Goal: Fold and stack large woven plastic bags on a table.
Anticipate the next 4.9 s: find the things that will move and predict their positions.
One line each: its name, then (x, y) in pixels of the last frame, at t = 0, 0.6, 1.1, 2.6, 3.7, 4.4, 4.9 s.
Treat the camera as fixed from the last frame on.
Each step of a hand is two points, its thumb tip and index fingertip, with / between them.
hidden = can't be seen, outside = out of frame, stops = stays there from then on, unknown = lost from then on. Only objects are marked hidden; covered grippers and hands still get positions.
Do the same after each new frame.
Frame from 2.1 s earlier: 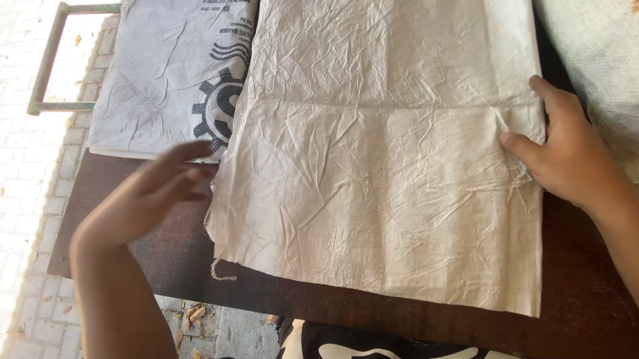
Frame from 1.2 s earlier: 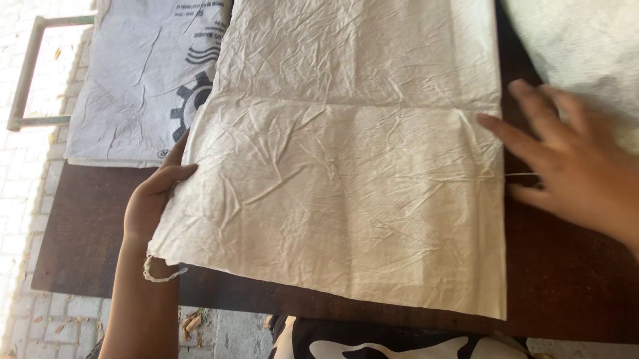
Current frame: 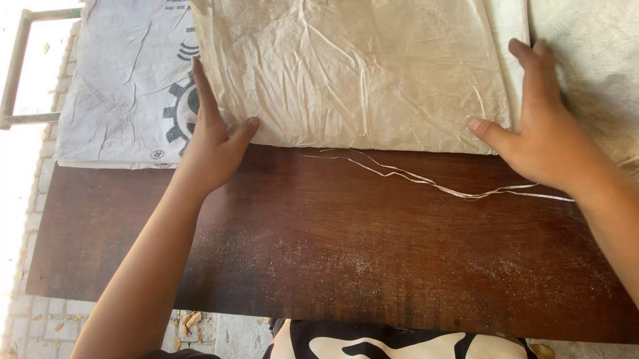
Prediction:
plain white woven bag: (359, 70) (398, 105) (410, 105) (344, 126) (392, 123) (388, 126) (366, 142)
left hand: (253, 121)/(192, 60) (276, 77)/(260, 17) (367, 128)/(369, 70) (251, 185)/(249, 167) (371, 245)/(396, 201) (344, 137)/(333, 84) (305, 167)/(258, 105)
right hand: (473, 129)/(522, 41) (454, 228)/(460, 173) (466, 283)/(446, 255) (411, 190)/(373, 172) (437, 252)/(408, 197) (421, 284)/(396, 206) (452, 128)/(461, 103)

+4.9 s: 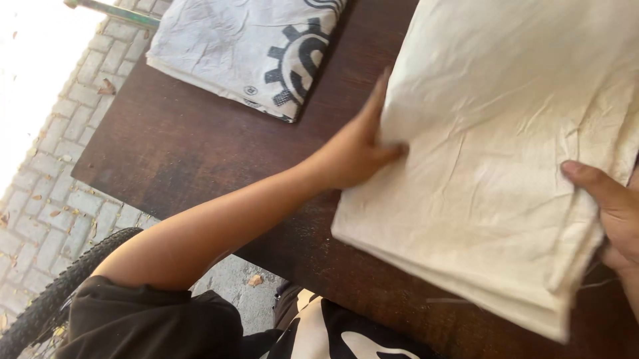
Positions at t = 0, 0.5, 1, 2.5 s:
plain white woven bag: (494, 145) (385, 62) outside outside
loose white plastic strands: outside outside outside (618, 193)
left hand: (407, 148)/(382, 67) (306, 28)/outside (228, 2)/outside (475, 119)/(507, 55)
right hand: (570, 161)/(578, 139) (508, 21)/outside (306, 59)/outside (603, 196)/(605, 181)

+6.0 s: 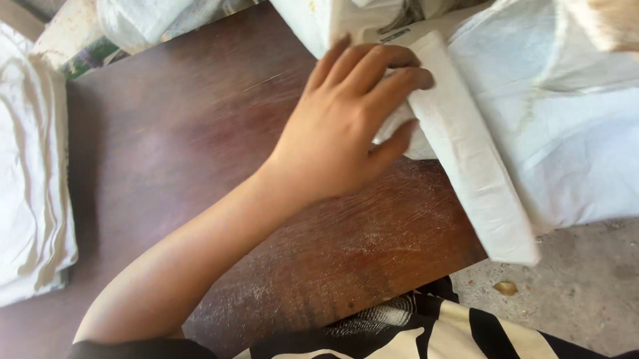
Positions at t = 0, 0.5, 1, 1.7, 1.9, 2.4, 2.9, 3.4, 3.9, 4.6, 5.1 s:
plain white woven bag: hidden hidden (221, 162) (202, 187) (198, 192) (214, 196) (226, 191) (223, 211) (133, 202) (168, 226) (172, 343)
left hand: (411, 117)/(421, 77) (327, 206)/(275, 125) (109, 239)/(87, 199) unknown

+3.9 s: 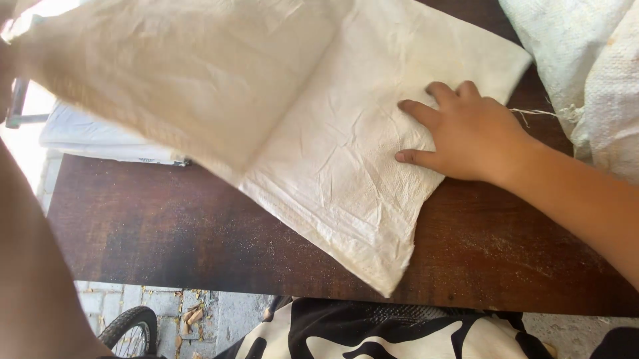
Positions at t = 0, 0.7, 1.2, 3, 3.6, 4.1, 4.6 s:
plain white woven bag: (310, 100) (351, 136) (342, 246) stops
woven bag with gear logo: hidden hidden hidden hidden (385, 120) (423, 144) (411, 154)
right hand: (397, 163)/(404, 103) (407, 245)/(405, 193) (418, 255)/(405, 177) unknown

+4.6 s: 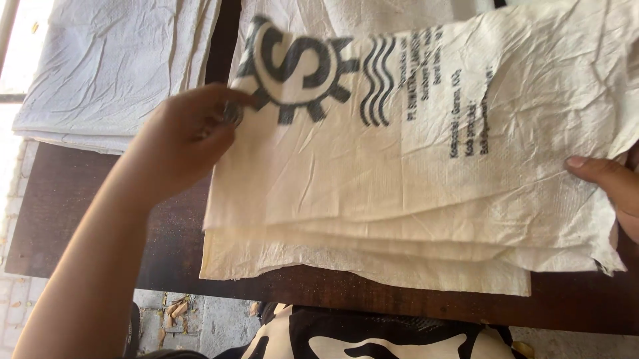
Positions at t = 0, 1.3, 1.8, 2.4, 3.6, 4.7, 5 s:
plain white woven bag: (364, 267) (364, 267) (364, 267) (364, 267) (226, 167) (235, 124) (237, 116)
woven bag with gear logo: (419, 140) (376, 28) (296, 67) (349, 42) (374, 93) (415, 101) (410, 96)
left hand: (230, 132)/(252, 106) (239, 7)/(248, 1) (302, 115)/(321, 119) (225, 83)/(187, 53) (124, 24)/(123, 8) (149, 39)/(131, 22) (148, 50)/(133, 33)

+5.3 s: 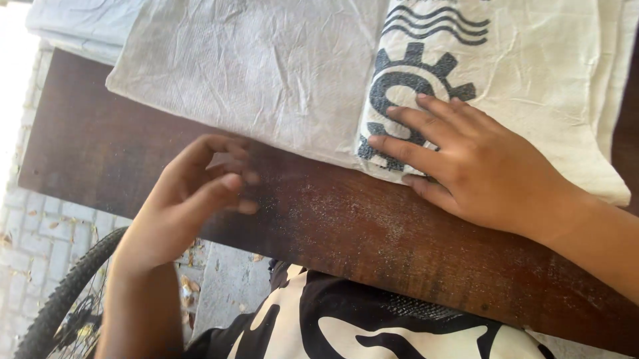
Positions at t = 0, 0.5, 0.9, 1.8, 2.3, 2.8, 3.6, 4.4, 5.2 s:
plain white woven bag: (275, 70) (268, 75) (266, 73) (498, 28) (498, 20) (453, 47) (437, 120) (425, 126) (429, 32)
left hand: (244, 186)/(250, 166) (185, 135)/(188, 76) (179, 136)/(186, 81) (502, 213)/(578, 118) (488, 201)/(541, 129) (400, 186)/(441, 171) (346, 116)/(343, 25) (369, 64)/outside outside
right hand: (408, 185)/(378, 136) (413, 160)/(371, 140) (413, 163)/(374, 143) (381, 224)/(374, 165) (441, 276)/(441, 257) (519, 83)/(515, 25) (469, 245)/(421, 189) (482, 143)/(482, 29) outside

